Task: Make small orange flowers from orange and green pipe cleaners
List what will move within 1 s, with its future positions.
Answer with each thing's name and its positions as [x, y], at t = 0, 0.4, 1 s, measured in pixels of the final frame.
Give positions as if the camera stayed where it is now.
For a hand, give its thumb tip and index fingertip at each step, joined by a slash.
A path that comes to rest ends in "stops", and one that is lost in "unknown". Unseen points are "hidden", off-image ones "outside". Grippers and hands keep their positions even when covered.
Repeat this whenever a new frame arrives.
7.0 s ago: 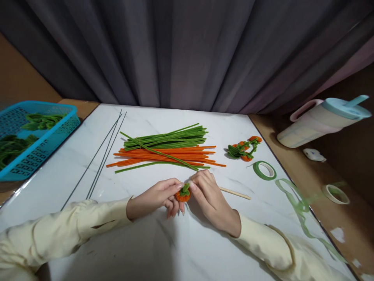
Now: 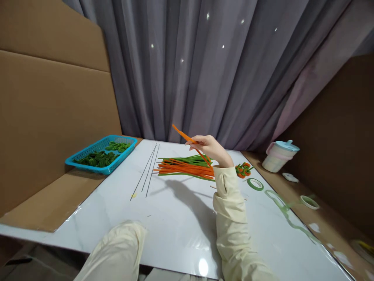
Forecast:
orange pipe cleaner: [193, 144] [212, 157] [139, 191]
orange pipe cleaner: [190, 140] [213, 145] [231, 172]
right hand: [192, 145]/[186, 146] [209, 153]/[200, 153] [194, 171]/[198, 173]

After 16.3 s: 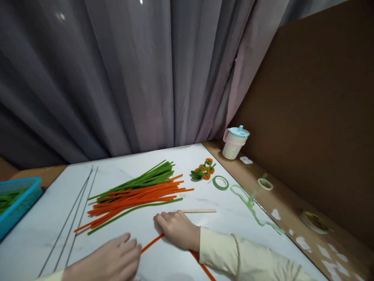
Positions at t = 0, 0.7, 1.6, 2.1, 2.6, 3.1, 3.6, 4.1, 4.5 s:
orange pipe cleaner: [146, 247] [106, 264] [134, 246] [124, 242] [122, 247] [124, 248] [129, 246] stops
orange pipe cleaner: [198, 258] [186, 223] [191, 226] [192, 227] [193, 226] [192, 226] [189, 226] stops
left hand: [140, 280]/[142, 268] [160, 203]/[155, 215] [164, 208]/[165, 207] [164, 202]/[161, 218] [164, 201]/[163, 214] [164, 199]/[162, 216] [163, 199]/[165, 208] stops
right hand: [162, 225]/[158, 223] [168, 191]/[171, 197] [166, 200]/[169, 206] [164, 206]/[166, 211] [166, 199]/[163, 201] [164, 200]/[163, 209] [163, 200]/[161, 209] [163, 200]/[159, 204] [164, 200]/[159, 205]

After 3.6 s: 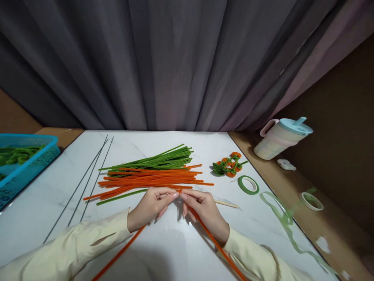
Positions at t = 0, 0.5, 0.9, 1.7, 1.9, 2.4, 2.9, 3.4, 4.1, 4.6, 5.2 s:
orange pipe cleaner: [210, 235] [210, 234] [209, 233] [210, 234] [209, 233] [206, 236] [206, 235] [205, 235] [205, 241] [204, 245] [207, 247]
right hand: [181, 193]/[176, 202] [181, 194]/[173, 195] [181, 194]/[174, 196] [182, 194]/[172, 195] [181, 195]/[174, 200] [178, 196]/[178, 210] [180, 195]/[179, 214] [179, 197]/[177, 214] [182, 203]/[171, 198] [184, 204]/[174, 189] [186, 206]/[174, 189]

